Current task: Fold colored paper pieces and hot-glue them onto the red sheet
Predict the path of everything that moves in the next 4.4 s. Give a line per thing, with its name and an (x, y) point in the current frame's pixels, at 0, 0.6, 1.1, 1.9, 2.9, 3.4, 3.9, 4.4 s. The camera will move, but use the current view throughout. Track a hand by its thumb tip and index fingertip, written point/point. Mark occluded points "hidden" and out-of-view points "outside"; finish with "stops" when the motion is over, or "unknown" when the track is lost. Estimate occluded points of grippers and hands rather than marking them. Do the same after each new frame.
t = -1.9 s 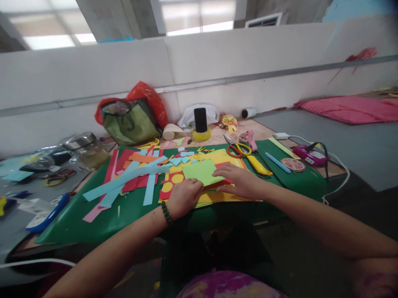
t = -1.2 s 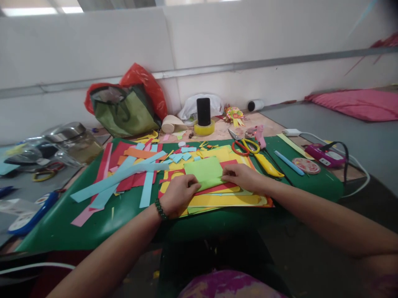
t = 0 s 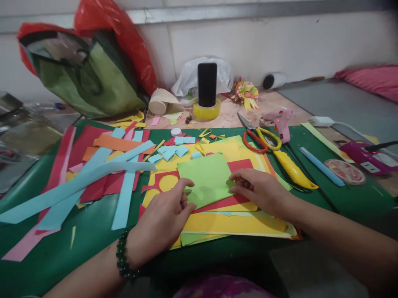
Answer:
left hand: (191, 203)/(193, 190) (190, 203)/(194, 190) (190, 204)/(194, 189) (190, 205)/(194, 183) (187, 201)/(194, 184) (189, 201)/(192, 182) (187, 199)/(190, 175) (187, 199)/(190, 174)
right hand: (229, 187)/(229, 183) (231, 186)/(230, 184) (230, 186)/(229, 181) (232, 188)/(232, 181) (233, 186)/(231, 180) (231, 185)/(230, 183) (232, 186)/(233, 190) (233, 185)/(230, 184)

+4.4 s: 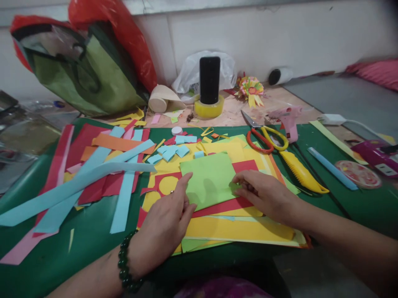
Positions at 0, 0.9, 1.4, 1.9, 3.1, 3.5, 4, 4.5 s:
light green paper sheet: (208, 180) (209, 178) (207, 176) (210, 181) (215, 178) (213, 180) (223, 192) (226, 192)
yellow utility knife: (301, 171) (301, 171) (301, 171) (301, 171) (299, 164) (369, 203) (315, 219) (330, 240)
left hand: (189, 202)/(192, 175) (196, 208)/(215, 202) (200, 212)/(210, 206) (205, 238)/(202, 219) (230, 202)/(230, 179) (228, 194)/(226, 193) (237, 204)/(238, 192) (246, 231)/(255, 205)
right hand: (236, 187)/(233, 186) (235, 187)/(228, 179) (227, 213)/(221, 208) (253, 201)/(235, 201) (293, 174)/(302, 163) outside/(378, 216) (314, 230)/(305, 213) (337, 251)/(309, 223)

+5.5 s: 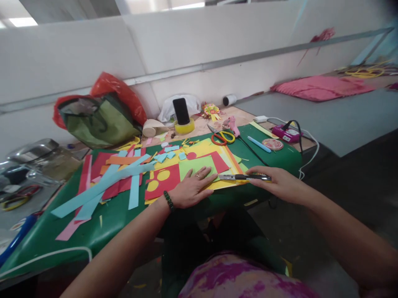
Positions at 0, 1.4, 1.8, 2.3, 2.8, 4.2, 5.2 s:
yellow utility knife: (249, 176) (245, 186) (242, 187) (238, 187) (229, 191) (215, 194) (246, 153)
right hand: (250, 179)/(245, 177) (245, 189)/(240, 185) (242, 189)/(238, 185) (240, 189)/(236, 187) (232, 194)/(228, 191) (217, 196)/(214, 193) (249, 152)/(252, 147)

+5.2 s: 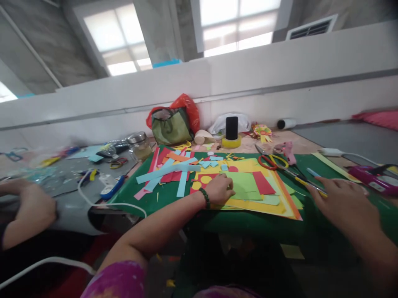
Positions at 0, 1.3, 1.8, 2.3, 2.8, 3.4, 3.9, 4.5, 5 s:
narrow green paper strip: hidden (235, 162) (239, 160) (237, 162) (238, 162) (238, 161) (236, 163) (233, 174) (235, 161)
long light blue paper strip: (164, 171) (151, 161) (148, 167) stops
wide light blue paper strip: (159, 176) (159, 176) (163, 171) (164, 173) (168, 169) (165, 170) stops
left hand: (235, 192)/(231, 189) (160, 151)/(161, 153) (175, 169)/(171, 163) (165, 154)/(157, 154) (182, 168)/(180, 162) (179, 166)/(174, 167) (180, 155)/(177, 155) (234, 168)/(228, 176) (237, 164)/(235, 173)
right hand: (309, 182)/(315, 179) (244, 165)/(247, 166) (248, 162)/(250, 164) (247, 163)/(249, 166) (248, 162)/(250, 166) (246, 161)/(249, 166) (246, 164)/(248, 167) (241, 170)/(242, 175) (256, 155)/(260, 165)

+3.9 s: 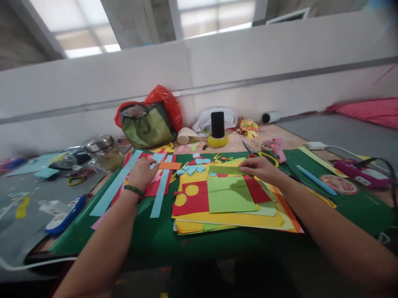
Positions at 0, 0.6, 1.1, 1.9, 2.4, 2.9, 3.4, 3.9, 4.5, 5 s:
narrow green paper strip: (226, 170) (223, 184) (225, 170) (215, 173) (217, 175) (216, 180) (214, 176) (215, 174) (210, 178) (211, 178)
left hand: (159, 163)/(156, 162) (223, 178)/(217, 187) (227, 174)/(225, 183) (219, 173)/(220, 181) (218, 175)/(216, 182) (220, 180)/(222, 186) (220, 173)/(221, 178) (219, 177)/(223, 176) (217, 180)/(216, 183) (212, 166)/(216, 183)
right hand: (237, 171)/(239, 173) (232, 179)/(233, 183) (249, 162)/(253, 172) (218, 163)/(219, 155) (226, 167)/(231, 167) (224, 167)/(231, 170) (221, 162)/(227, 164) (223, 157)/(227, 162) (223, 168)/(228, 167) (226, 168)/(221, 166)

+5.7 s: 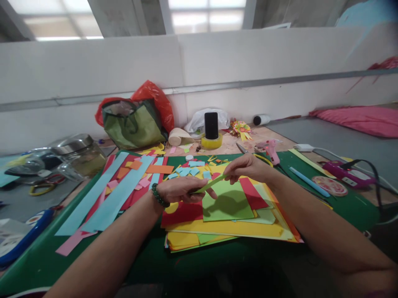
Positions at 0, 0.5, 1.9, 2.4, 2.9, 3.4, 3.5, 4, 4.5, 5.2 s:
narrow green paper strip: (210, 184) (212, 188) (211, 191) (211, 193) (211, 192) (206, 202) (206, 202) (204, 194) (207, 195) (212, 194)
left hand: (212, 178)/(215, 201) (221, 195)/(218, 200) (222, 188)/(217, 197) (222, 190)/(218, 197) (225, 189)/(217, 196) (227, 194)/(217, 200) (227, 193)/(216, 201) (220, 184)/(209, 197) (223, 190)/(214, 200) (225, 193)/(214, 199)
right hand: (227, 176)/(224, 175) (224, 185)/(220, 184) (215, 184)/(217, 184) (218, 189)/(220, 184) (216, 185)/(220, 185) (221, 192)/(222, 186) (222, 191)/(224, 184) (228, 182)/(231, 176) (220, 186)/(223, 181) (225, 187)/(227, 181)

